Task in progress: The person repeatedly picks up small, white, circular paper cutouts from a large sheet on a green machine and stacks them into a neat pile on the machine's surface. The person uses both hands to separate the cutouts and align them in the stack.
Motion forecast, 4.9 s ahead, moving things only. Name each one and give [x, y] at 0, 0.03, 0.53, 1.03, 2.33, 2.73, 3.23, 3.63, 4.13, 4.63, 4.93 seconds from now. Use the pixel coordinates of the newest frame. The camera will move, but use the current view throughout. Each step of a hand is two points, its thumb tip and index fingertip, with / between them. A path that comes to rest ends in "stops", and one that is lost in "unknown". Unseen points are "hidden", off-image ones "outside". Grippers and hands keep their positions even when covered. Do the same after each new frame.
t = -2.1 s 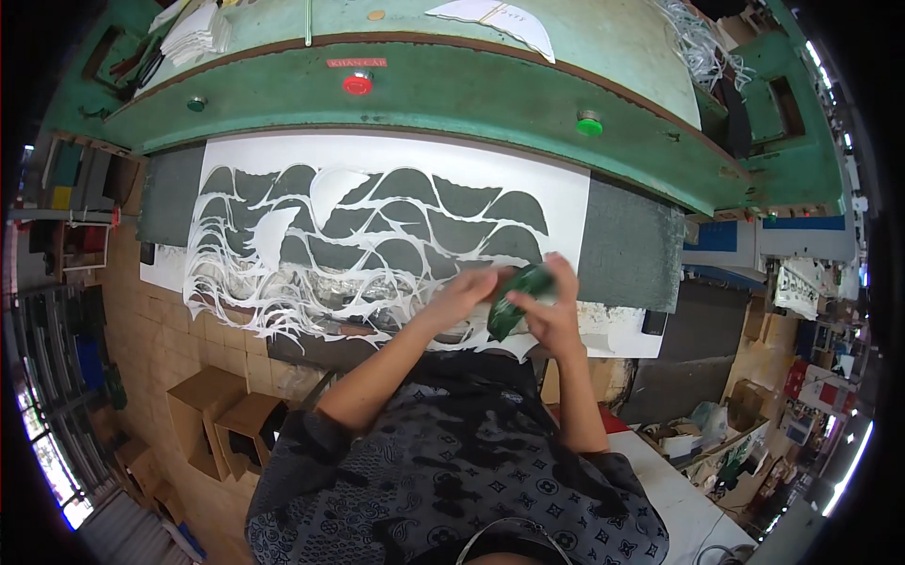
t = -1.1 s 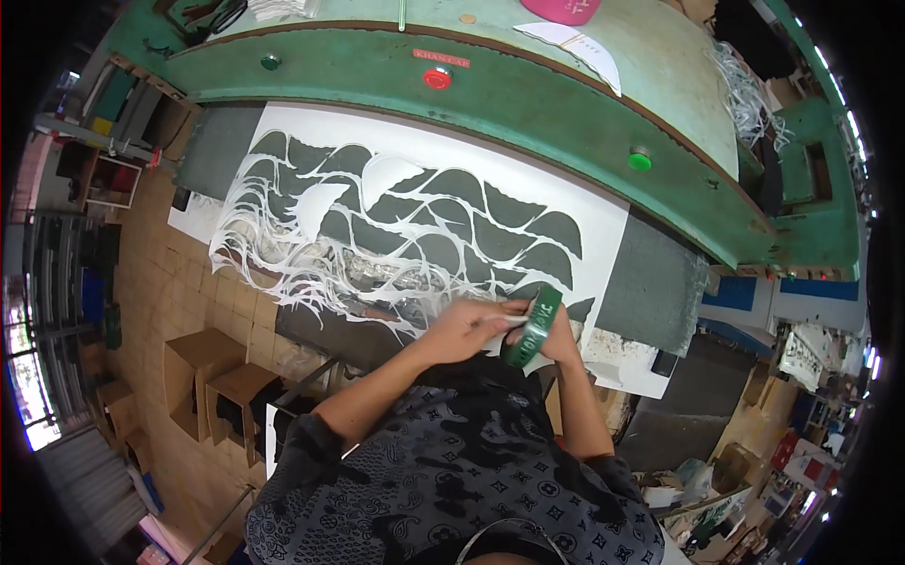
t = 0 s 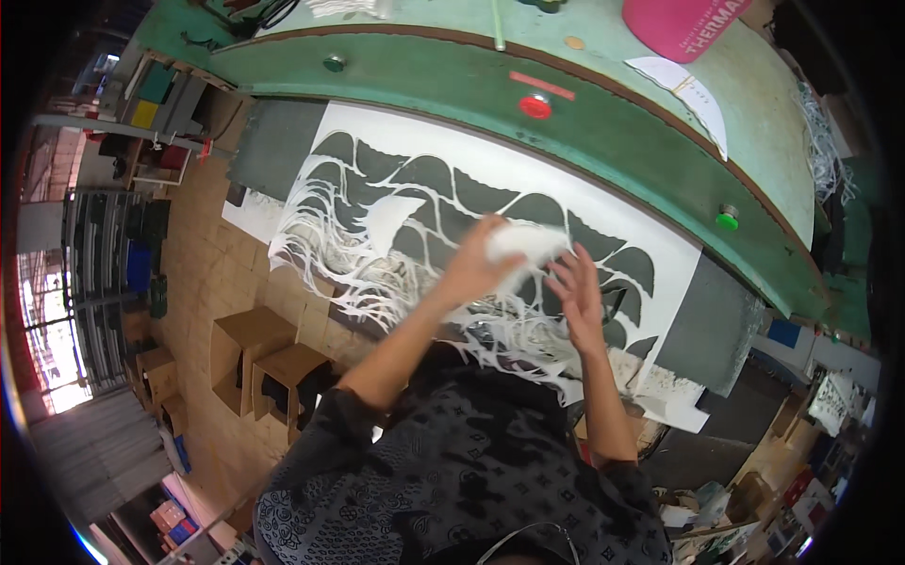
white curved paper cutouts: [523, 244] [536, 270] [422, 320] [388, 322] [410, 205] [356, 133] outside outside stops
left hand: [521, 255]/[504, 225] [520, 263]/[505, 230] [403, 231]/[395, 208] [371, 343]/[390, 276] [399, 208]/[400, 187] [337, 137]/[339, 115] outside [357, 7]/outside [348, 16]/outside [342, 22]/outside [340, 24]/outside
right hand: [568, 295]/[575, 248] [560, 291]/[558, 248] [457, 299]/[438, 276] [402, 291]/[418, 270] [419, 213]/[425, 195] [367, 146]/[388, 126] outside [376, 13]/outside [379, 23]/outside [393, 24]/outside [396, 26]/outside

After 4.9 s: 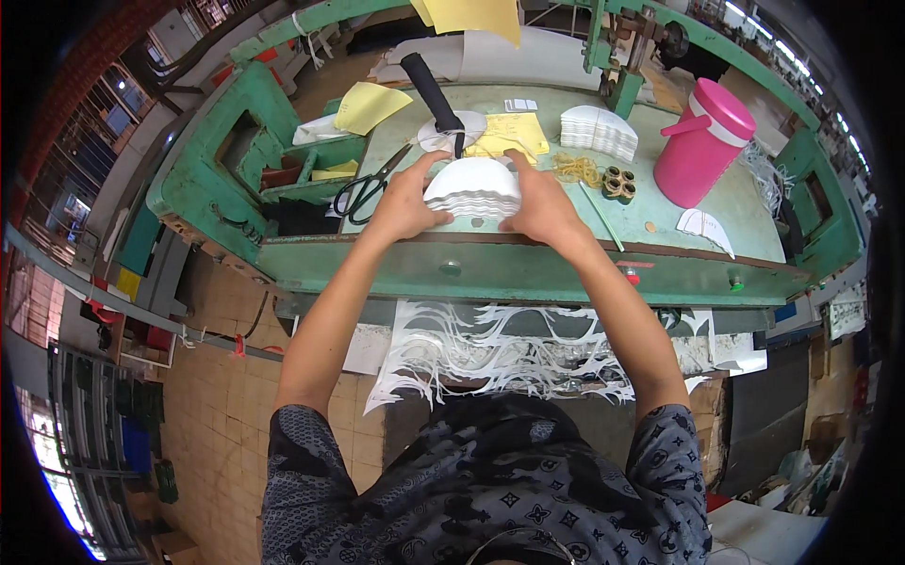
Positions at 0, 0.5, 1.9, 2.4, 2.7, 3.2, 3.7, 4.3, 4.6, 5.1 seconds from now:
dark gray sliding cutting board: [516, 314] [516, 314] [516, 314] [516, 314] [516, 314] [516, 314] [516, 314] [522, 325] [522, 335] [542, 345]
left hand: [451, 223]/[448, 159] [449, 222]/[450, 157] [455, 216]/[449, 139] [455, 215]/[458, 148] [459, 218]/[464, 151] [466, 217]/[477, 145] [477, 368]/[472, 336] [476, 387]/[460, 379] [475, 401]/[457, 394] [471, 415]/[456, 423]
right hand: [507, 226]/[511, 155] [513, 220]/[516, 152] [503, 213]/[513, 134] [498, 224]/[504, 143] [495, 220]/[503, 140] [491, 215]/[483, 136] [523, 353]/[540, 319] [533, 402]/[545, 383] [532, 415]/[546, 397] [574, 425]/[578, 418]

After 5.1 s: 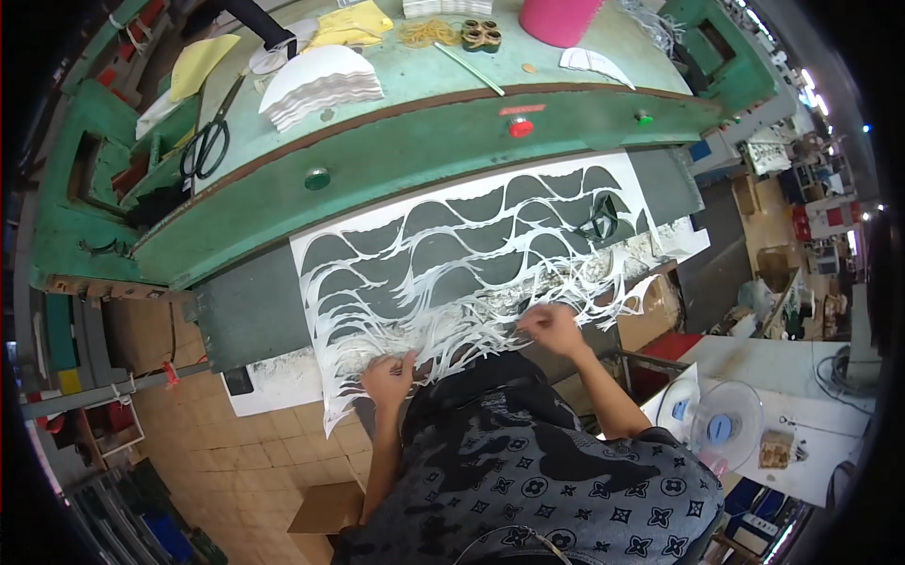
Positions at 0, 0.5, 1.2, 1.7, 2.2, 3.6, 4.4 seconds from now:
green metal cutting die: [600, 222] [601, 244] [492, 253] stops
large white sheet with cut-out holes: [474, 254] [474, 254] [474, 254] [470, 258] [470, 252] [461, 278] [464, 286]
left hand: [412, 354]/[400, 369] [419, 376]/[412, 392] [365, 308]/[354, 309] [343, 252]/[350, 269] [350, 252]/[355, 254] [356, 317]/[360, 334] [318, 396]/[312, 398]
right hand: [527, 323]/[529, 314] [583, 251]/[604, 251] [542, 196]/[563, 186] [606, 167]/[598, 181] [595, 173]/[593, 183] [592, 235]/[592, 249] [635, 285]/[657, 283]

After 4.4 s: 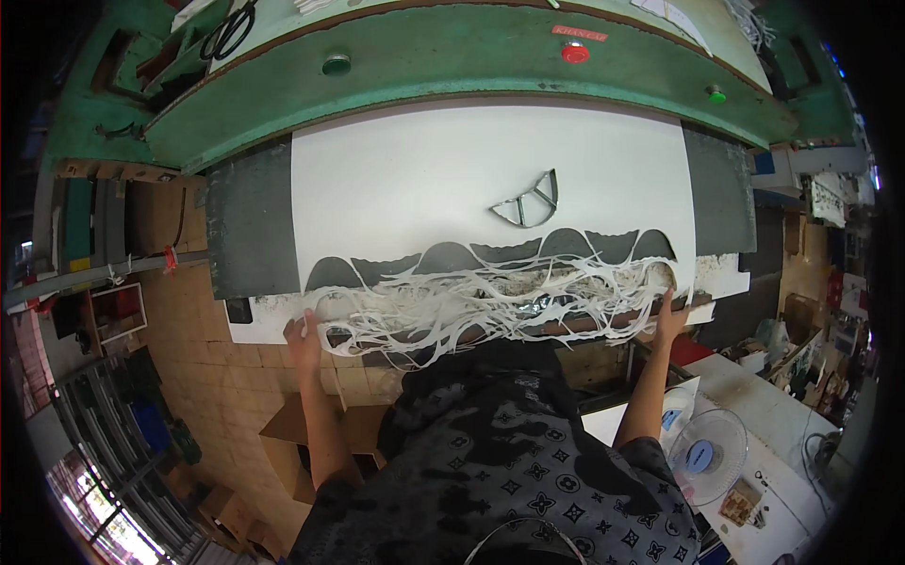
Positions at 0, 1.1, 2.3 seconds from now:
left hand: [303, 311]/[298, 314] [324, 333]/[329, 338] [482, 358]/[483, 333]
right hand: [668, 286]/[689, 293] [620, 367]/[627, 363] [589, 338]/[597, 331]

